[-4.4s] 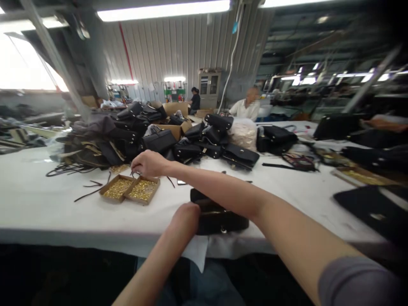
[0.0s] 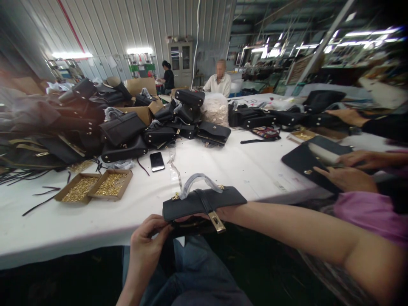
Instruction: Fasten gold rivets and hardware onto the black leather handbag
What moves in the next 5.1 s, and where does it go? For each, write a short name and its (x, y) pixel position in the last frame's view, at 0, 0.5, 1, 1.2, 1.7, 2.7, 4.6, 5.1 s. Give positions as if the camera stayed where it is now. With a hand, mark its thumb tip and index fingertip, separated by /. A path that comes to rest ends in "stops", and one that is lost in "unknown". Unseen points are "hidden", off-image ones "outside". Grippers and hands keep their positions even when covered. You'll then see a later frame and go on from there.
black leather handbag with gold clasp: (204, 211) (203, 212) (204, 212) (202, 212) (195, 212) (186, 216) (168, 228) (167, 227)
left hand: (171, 226)/(170, 227) (169, 229)/(172, 226) (170, 227)/(171, 225) (170, 227)/(171, 223) (163, 226)/(167, 218) (159, 231)/(166, 227) (159, 242)/(161, 240) (159, 241)/(161, 232)

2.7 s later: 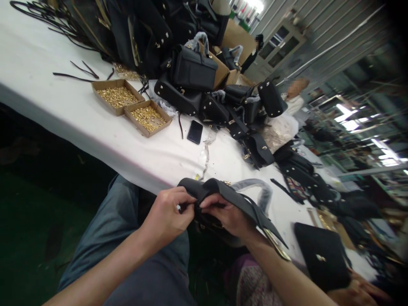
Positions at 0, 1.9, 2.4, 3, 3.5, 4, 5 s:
black leather handbag with gold clasp: (226, 212) (205, 209) (204, 207) (205, 209) (204, 214) (205, 217) (210, 217)
left hand: (192, 203)/(201, 206) (182, 210)/(188, 211) (183, 209)/(191, 205) (185, 209)/(191, 205) (187, 201)/(193, 199) (186, 205)/(194, 205) (188, 203)/(194, 195)

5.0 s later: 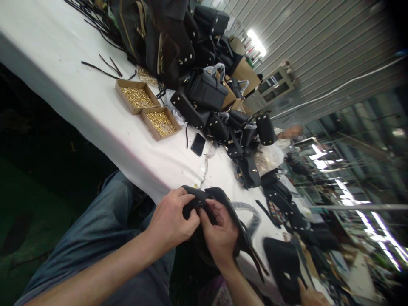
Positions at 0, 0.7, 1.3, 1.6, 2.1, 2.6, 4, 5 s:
black leather handbag with gold clasp: (212, 226) (214, 226) (215, 225) (227, 218) (230, 215) (229, 210) (230, 213) (230, 217)
small black leather tab with gold hardware: (201, 204) hidden hidden hidden hidden hidden (214, 189) (212, 193)
left hand: (194, 209)/(199, 203) (194, 214)/(201, 209) (192, 211)/(203, 200) (198, 199)/(203, 196) (208, 188)/(208, 194) (212, 188)/(210, 194) (212, 192)/(207, 197) (207, 195)/(201, 199)
right hand: (202, 209)/(206, 200) (209, 206)/(207, 200) (209, 206)/(206, 200) (210, 202)/(209, 194) (218, 199)/(219, 190) (218, 196)/(218, 189) (217, 198)/(216, 190) (219, 199)/(213, 190)

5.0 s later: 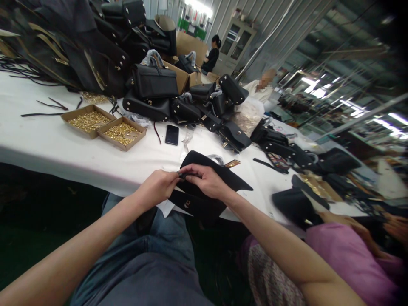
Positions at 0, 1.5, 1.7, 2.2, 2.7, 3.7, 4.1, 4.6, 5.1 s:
black leather handbag with gold clasp: (204, 189) (197, 195) (198, 196) (195, 195) (196, 193) stops
right hand: (187, 178)/(180, 173) (184, 182)/(184, 180) (183, 184)/(183, 182) (179, 185)/(179, 181) (183, 182)/(179, 178) (181, 181)/(183, 179) (180, 181)/(180, 177) stops

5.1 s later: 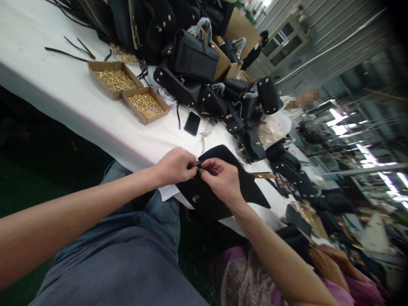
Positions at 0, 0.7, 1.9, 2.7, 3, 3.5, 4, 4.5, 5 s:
black leather handbag with gold clasp: (213, 187) (213, 187) (216, 187) (212, 191) (211, 190) (203, 195) stops
small black leather tab with gold hardware: (198, 165) (198, 168) (202, 167) (201, 167) (202, 165) (200, 167) (196, 173) (191, 175) (191, 174)
left hand: (195, 168)/(194, 173) (195, 171)/(192, 176) (197, 169)/(193, 175) (198, 167)/(197, 172) (198, 167)/(198, 171) (197, 170)/(195, 174) (190, 174)/(191, 179) (187, 178)/(187, 181) (187, 174)/(186, 178)
right hand: (199, 170)/(201, 167) (201, 173)/(198, 169) (204, 172)/(204, 168) (202, 171)/(203, 166) (203, 170)/(203, 165) (203, 175)/(201, 170) (197, 179)/(198, 174) (192, 181)/(193, 176) (193, 181)/(193, 176)

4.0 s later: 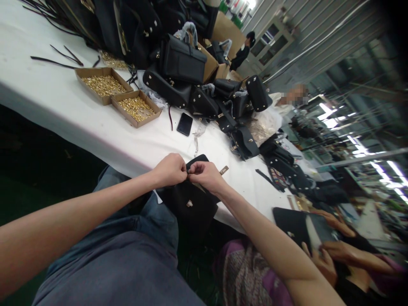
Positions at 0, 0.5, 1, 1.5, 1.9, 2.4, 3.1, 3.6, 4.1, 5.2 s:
black leather handbag with gold clasp: (193, 197) (193, 197) (196, 196) (195, 193) (195, 193) (197, 193) (196, 194) (197, 195) (198, 194) (199, 179)
left hand: (183, 173)/(184, 178) (179, 178)/(180, 181) (180, 174)/(179, 178) (181, 170)/(181, 173) (182, 170)/(183, 174) (182, 170)/(183, 175) (182, 172)/(183, 175) (183, 172)/(184, 174) (186, 179)/(180, 182) (183, 148)/(178, 144)

